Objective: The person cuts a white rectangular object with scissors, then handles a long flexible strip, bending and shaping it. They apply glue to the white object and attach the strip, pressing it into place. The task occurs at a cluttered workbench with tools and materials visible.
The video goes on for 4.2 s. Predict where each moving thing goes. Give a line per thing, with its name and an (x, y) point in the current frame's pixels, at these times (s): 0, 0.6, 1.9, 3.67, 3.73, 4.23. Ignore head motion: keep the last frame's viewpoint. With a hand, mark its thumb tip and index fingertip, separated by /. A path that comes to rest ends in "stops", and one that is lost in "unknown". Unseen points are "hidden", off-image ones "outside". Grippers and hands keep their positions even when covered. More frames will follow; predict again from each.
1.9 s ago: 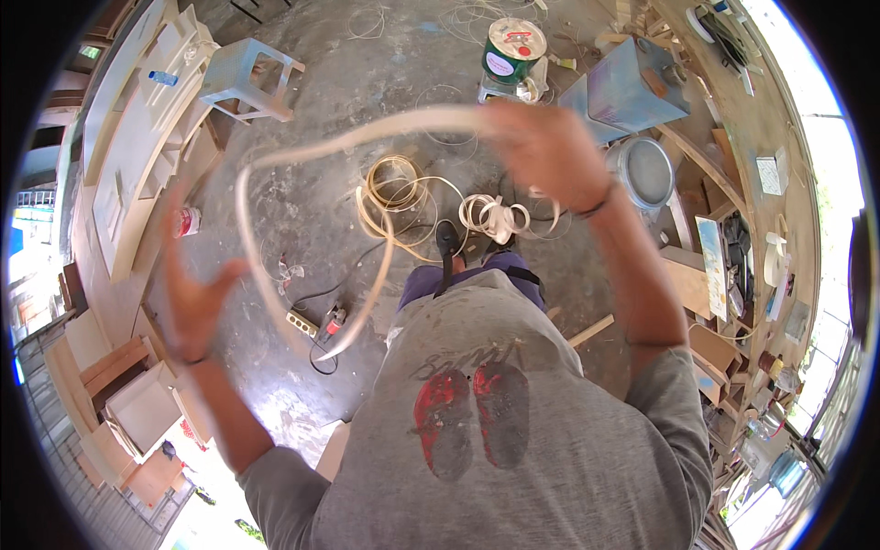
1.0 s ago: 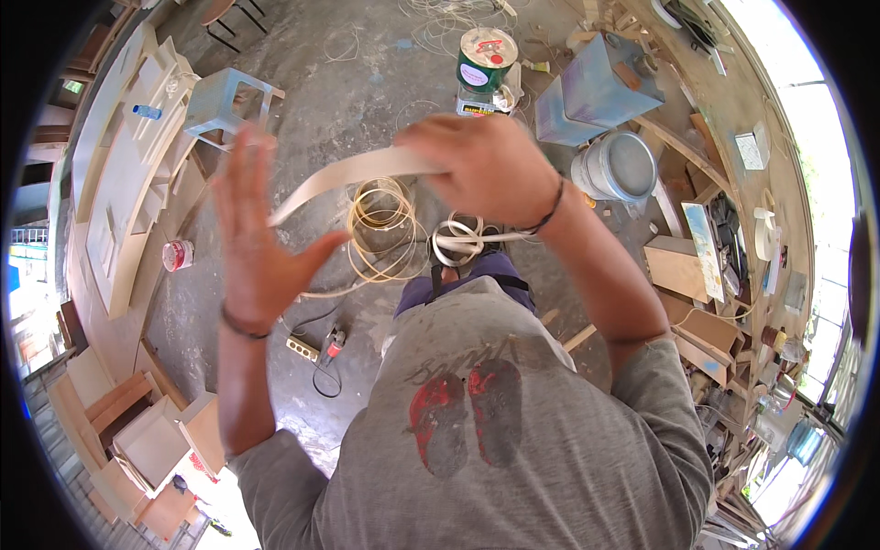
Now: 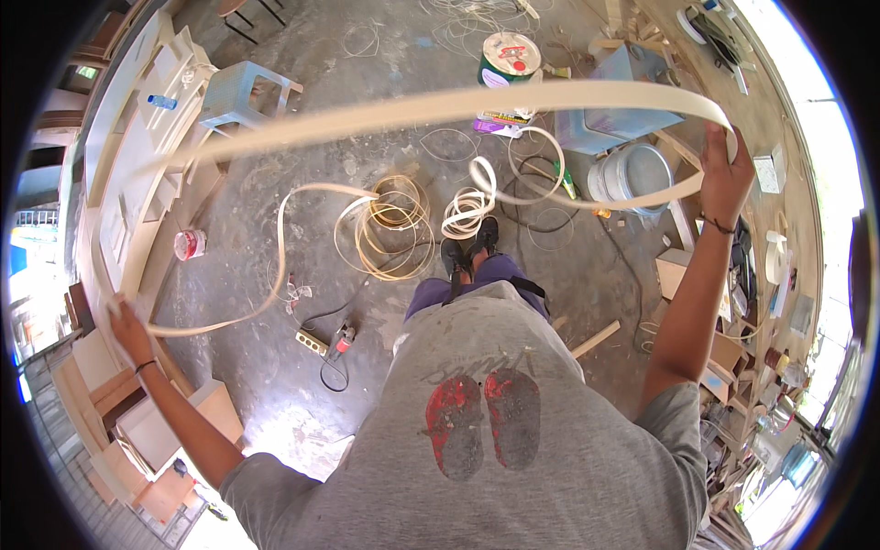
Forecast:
long cream edge-banding strip: (426, 106) (480, 128) (476, 92) (409, 112) (403, 120) (382, 148)
left hand: (120, 301)/(111, 296) (415, 186)/(404, 148) (269, 232)/(232, 177) (159, 224)/(159, 210) (161, 229)/(161, 214) (203, 188)/(197, 183)
right hand: (707, 127)/(703, 117) (541, 120)/(540, 93) (635, 177)/(634, 160) (603, 164)/(600, 155) (603, 164)/(601, 155) (532, 171)/(531, 160)

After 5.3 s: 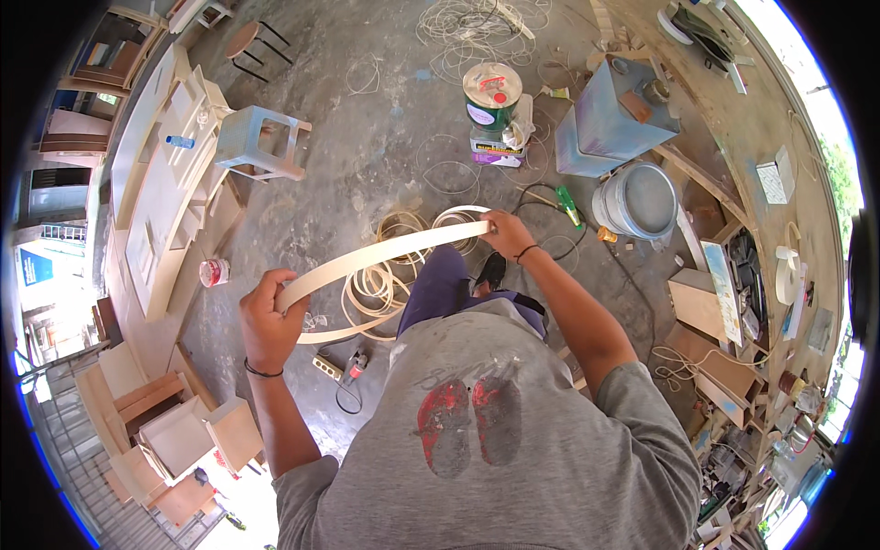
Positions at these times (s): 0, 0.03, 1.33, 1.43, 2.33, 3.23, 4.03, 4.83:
long cream edge-banding strip: (385, 250) (386, 243) (420, 191) (432, 233) (531, 214) (441, 128) (364, 165) (223, 100)
left hand: (298, 288)/(290, 273) (300, 285)/(293, 270) (342, 262)/(338, 259) (359, 274)/(355, 255) (402, 180)/(401, 171) (232, 129)/(228, 126) (209, 173)/(202, 168) (180, 181)/(177, 177)
right hand: (481, 228)/(481, 218) (477, 225)/(478, 214) (549, 99)/(542, 99) (536, 76)/(523, 80) (403, 199)/(413, 135) (564, 168)/(565, 156) (587, 199)/(589, 178) (505, 166)/(509, 104)

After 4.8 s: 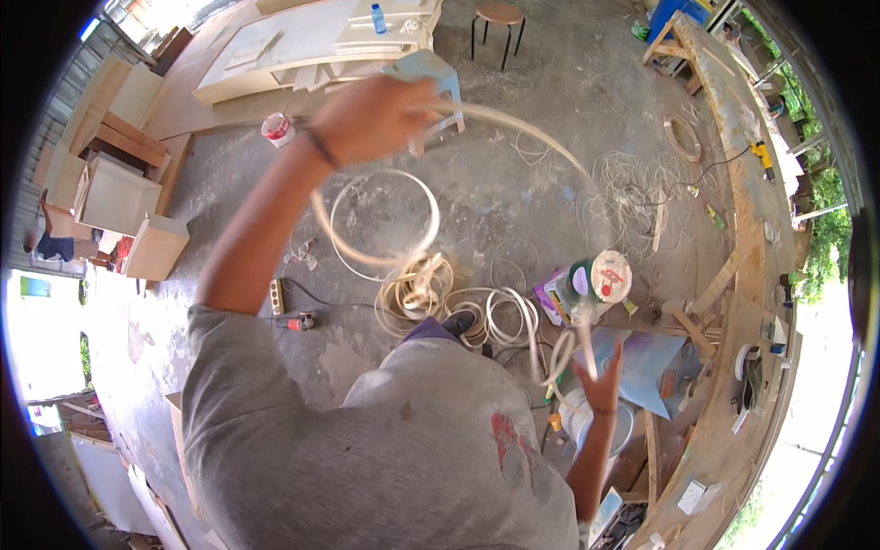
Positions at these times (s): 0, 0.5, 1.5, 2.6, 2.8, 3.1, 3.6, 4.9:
long cream edge-banding strip: (536, 135) (458, 238) (513, 247) (497, 271) (485, 234) (537, 282) (554, 271) (484, 205)
left hand: (419, 120)/(419, 111) (322, 145)/(320, 138) (451, 215)/(470, 200) (359, 227)/(360, 221) (375, 209)/(377, 196) (506, 270)/(507, 258) (488, 246)/(493, 233) (417, 197)/(414, 187)
right hand: (576, 368)/(620, 338) (621, 406)/(630, 395) (540, 336)/(615, 281) (650, 378)/(652, 368) (608, 402)/(642, 361) (557, 324)/(568, 299) (589, 356)/(640, 316) (614, 411)/(642, 385)

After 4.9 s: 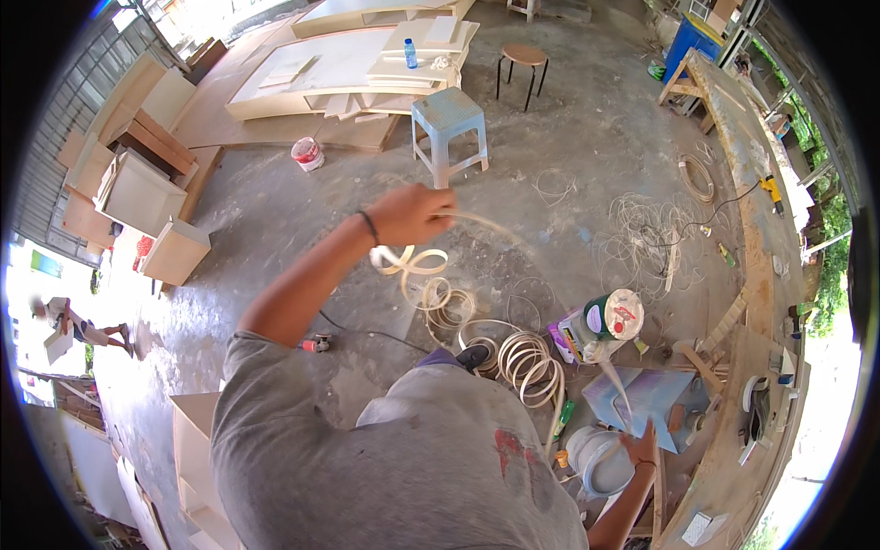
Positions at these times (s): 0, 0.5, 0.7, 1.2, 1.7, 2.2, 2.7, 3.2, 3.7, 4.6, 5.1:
long cream edge-banding strip: (509, 236) (553, 318) (541, 323) (573, 302) (562, 313) (555, 320) (578, 289) (573, 295) (590, 339) (612, 512) outside
left hand: (448, 227)/(446, 217) (469, 265)/(470, 250) (456, 246)/(455, 235) (498, 243)/(503, 233) (538, 272)/(551, 269) (479, 215)/(489, 209) (520, 221)/(530, 216) (555, 251)/(565, 250) (567, 213)/(574, 212) (701, 430)/(719, 410) (668, 533)/(673, 520)
right hand: (623, 439)/(651, 414) (633, 403)/(634, 401) (632, 456)/(646, 446) (629, 381)/(632, 374) (582, 358)/(641, 320) (618, 465)/(627, 459) (625, 382)/(632, 375) (561, 336)/(617, 292) (574, 487)/(586, 484) outside outside

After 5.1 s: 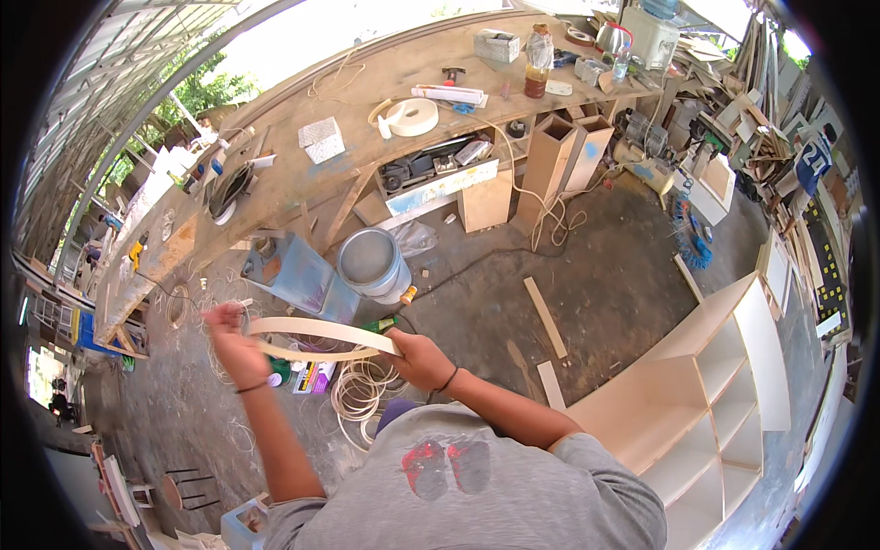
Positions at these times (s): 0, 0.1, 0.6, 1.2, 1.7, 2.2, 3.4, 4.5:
long cream edge-banding strip: (319, 327) (334, 330) (249, 292) (252, 228) (461, 173) (522, 147) (467, 144) (437, 172)
cream roll of edge banding: (411, 117) (411, 117) (411, 117) (411, 117) (411, 117) (411, 117) (413, 116) (371, 127)
left hand: (206, 319)/(213, 309) (240, 313)/(237, 310) (115, 226)/(99, 247) (199, 94)/(196, 65) (415, 210)/(425, 186) (481, 202)/(477, 202) (447, 114)/(433, 117) (392, 133)/(380, 135)
right hand: (385, 353)/(385, 344) (396, 348)/(398, 337) (358, 373)/(361, 359) (344, 366)/(340, 363) (475, 173)/(462, 154) (536, 95)/(517, 101) (466, 112)/(462, 97) (476, 93)/(455, 85)

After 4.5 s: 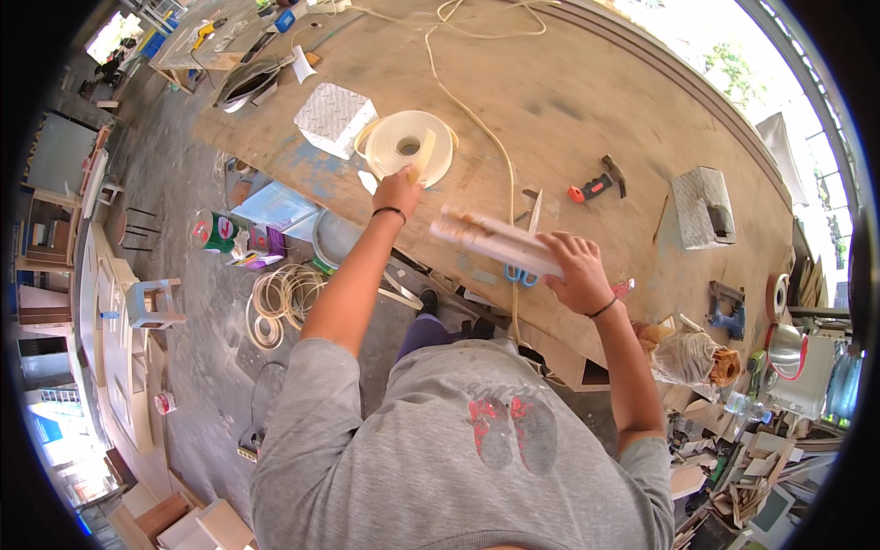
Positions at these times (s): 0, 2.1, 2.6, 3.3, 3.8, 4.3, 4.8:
long cream edge-banding strip: (403, 293) (411, 262) (434, 258) stops
white grooved wooden guide: (498, 243) (456, 222) stops
left hand: (421, 185)/(411, 168) (420, 269)/(405, 262) (417, 281)/(407, 289) (418, 277)/(417, 297) (424, 278)/(421, 299) (423, 275)/(422, 294) (431, 270)/(424, 282)
right hand: (551, 277)/(542, 236) (437, 301)/(447, 281) (451, 249)/(459, 242) (452, 245)/(456, 237) (450, 246)/(456, 237) (449, 245)/(456, 232) (443, 251)/(456, 235)

